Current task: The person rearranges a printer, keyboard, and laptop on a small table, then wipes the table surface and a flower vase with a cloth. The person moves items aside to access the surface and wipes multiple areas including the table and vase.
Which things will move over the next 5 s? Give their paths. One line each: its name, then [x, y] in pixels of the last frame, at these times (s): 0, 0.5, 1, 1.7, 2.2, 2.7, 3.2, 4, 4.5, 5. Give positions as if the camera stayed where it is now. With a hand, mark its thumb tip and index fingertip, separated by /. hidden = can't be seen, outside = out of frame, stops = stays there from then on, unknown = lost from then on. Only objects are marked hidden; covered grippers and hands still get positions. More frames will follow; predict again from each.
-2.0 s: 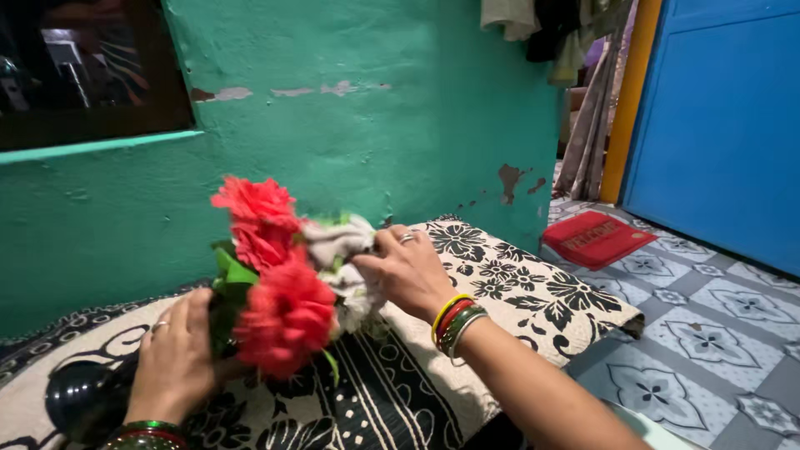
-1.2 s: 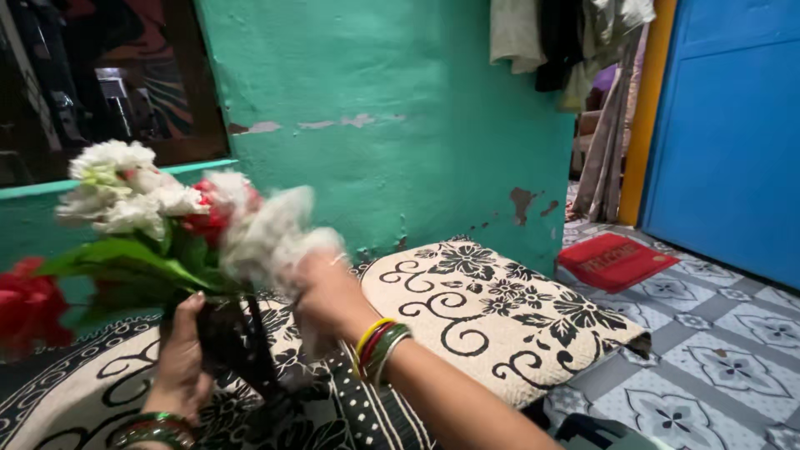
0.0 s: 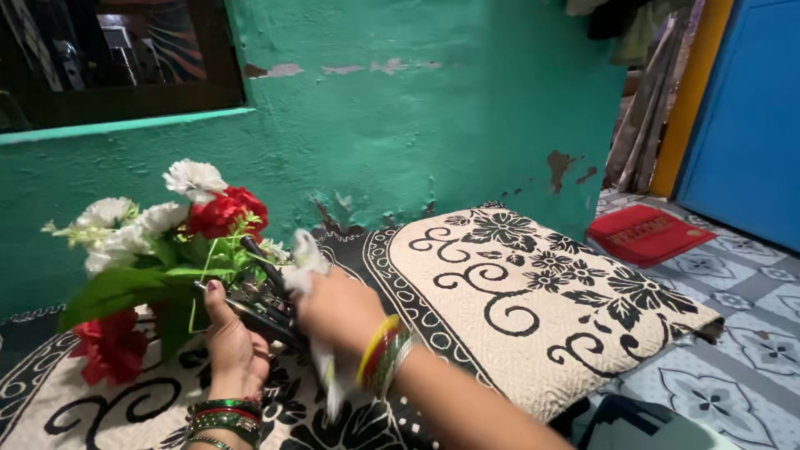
black vase with red and white flowers: [194, 275] [190, 275] [238, 248] [269, 229] outside outside [3, 281] [62, 275] [155, 234] [165, 227]
white and green wiping cloth: [310, 294] [318, 303] [350, 337] [341, 359] [206, 379] [131, 391] [172, 389] [350, 322] [352, 327] [359, 272]
black and cream floral tablecloth: [369, 319] [369, 319] [369, 319] [369, 319] [369, 319] [369, 319] [369, 319] [369, 319] [373, 346] [360, 339]
left hand: [210, 281]/[242, 275] [211, 282]/[234, 280] [214, 283]/[255, 267] [300, 304]/[291, 286] [26, 387]/[42, 372] [46, 382]/[6, 358] [74, 361]/[15, 340] [141, 345]/[80, 323] [216, 289]/[162, 274] [218, 289]/[166, 273]
right hand: [305, 309]/[314, 291] [304, 360]/[321, 294] [323, 366]/[321, 328] [301, 382]/[303, 340] [178, 377]/[208, 348] [111, 396]/[151, 314] [123, 428]/[158, 386] [309, 341]/[339, 309] [337, 342]/[348, 331] [337, 295]/[344, 271]

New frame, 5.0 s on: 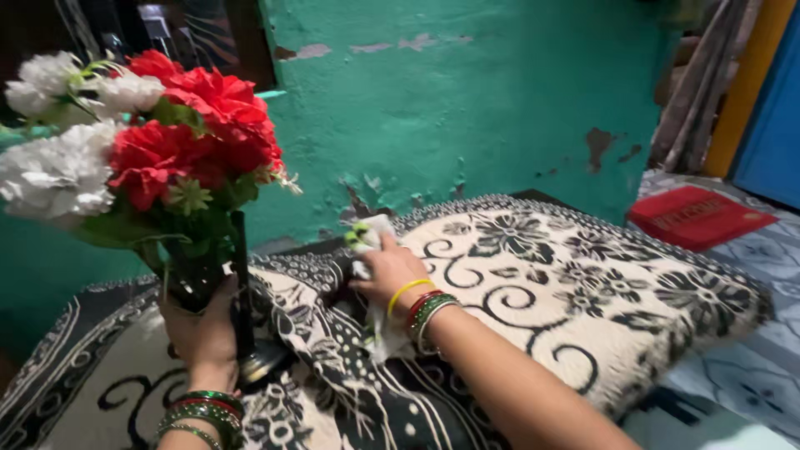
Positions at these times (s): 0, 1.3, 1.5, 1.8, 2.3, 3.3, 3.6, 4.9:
black vase with red and white flowers: [181, 219] [208, 251] [202, 250] [204, 213] [144, 192] [129, 196] [121, 198] [165, 200]
white and green wiping cloth: [375, 262] [380, 302] [380, 322] [376, 310] [294, 335] [320, 289] [323, 288] [256, 268]
black and cream floral tablecloth: [375, 331] [402, 361] [406, 379] [403, 376] [384, 376] [376, 360] [376, 360] [364, 364]
left hand: [234, 280]/[185, 263] [241, 304]/[181, 287] [236, 305]/[176, 290] [244, 278]/[179, 263] [206, 250]/[135, 248] [193, 272]/[123, 263] [178, 271]/[100, 270] [234, 320]/[180, 305]
right hand: [353, 286]/[360, 261] [356, 334]/[367, 311] [345, 367]/[362, 340] [356, 304]/[369, 290] [283, 412]/[289, 371] [282, 334]/[299, 307] [293, 333]/[304, 310] [199, 297]/[227, 275]

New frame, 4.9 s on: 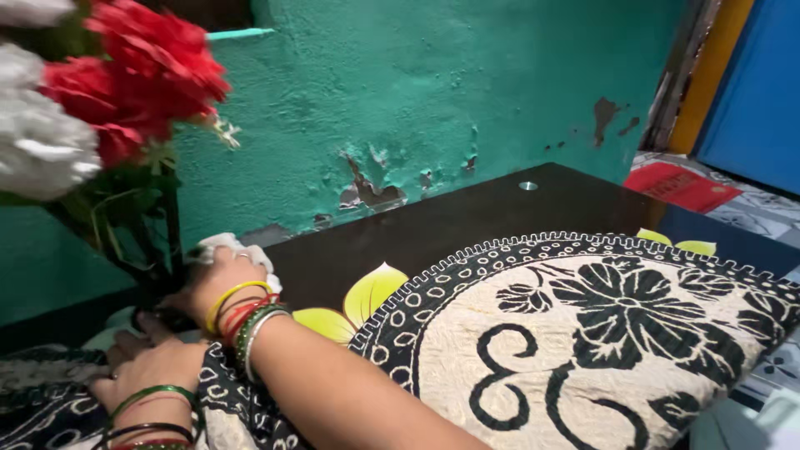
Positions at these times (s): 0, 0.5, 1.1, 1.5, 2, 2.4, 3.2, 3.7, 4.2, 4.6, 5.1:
white and green wiping cloth: [235, 262] [325, 276] [449, 275] [405, 321] [411, 283] [438, 307] [372, 290] [391, 261] [341, 260] [442, 248] [423, 312]
black and cream floral tablecloth: [400, 381] [443, 439] [693, 439] stops
left hand: [209, 328]/[134, 313] [224, 374]/[162, 378] [328, 293]/[275, 265] [322, 313]/[279, 285] [322, 319]/[287, 291] [338, 321]/[302, 286] [326, 319]/[302, 285] [336, 312]/[299, 290] [344, 317]/[304, 286] [345, 315]/[302, 290] [402, 285]/[369, 254]
right hand: [163, 304]/[197, 273] [278, 322]/[298, 293] [414, 300]/[417, 292] [383, 316]/[376, 288] [368, 305]/[370, 290] [402, 348]/[397, 325] [349, 330]/[337, 303] [360, 294]/[354, 257] [319, 272]/[322, 246] [420, 248]/[427, 230] [394, 330]/[397, 298]

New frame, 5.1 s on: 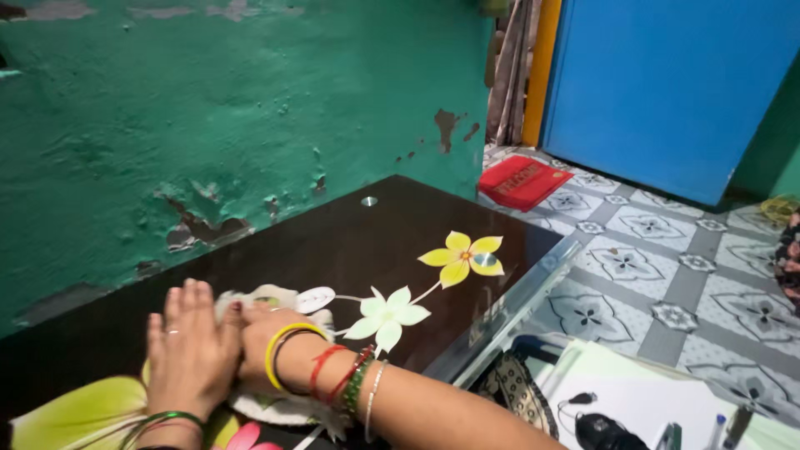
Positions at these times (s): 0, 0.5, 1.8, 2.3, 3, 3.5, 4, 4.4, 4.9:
white and green wiping cloth: [272, 331] [403, 245] [397, 193] [269, 257] [385, 198] [263, 241] [214, 302] [286, 270] [237, 312]
left hand: [237, 310]/[200, 284] [298, 281]/[262, 266] [348, 266]/[311, 240] [267, 291]/[233, 270] [275, 278]/[233, 272] [185, 311]/[140, 311] [206, 318]/[161, 305] [211, 326]/[163, 313] [204, 333]/[162, 320]
right hand: [237, 358]/[245, 323] [385, 238]/[390, 225] [385, 192]/[393, 189] [274, 266]/[254, 249] [367, 209]/[371, 196] [253, 262]/[248, 245] [228, 319]/[200, 308] [274, 284]/[267, 257] [210, 342]/[201, 315]

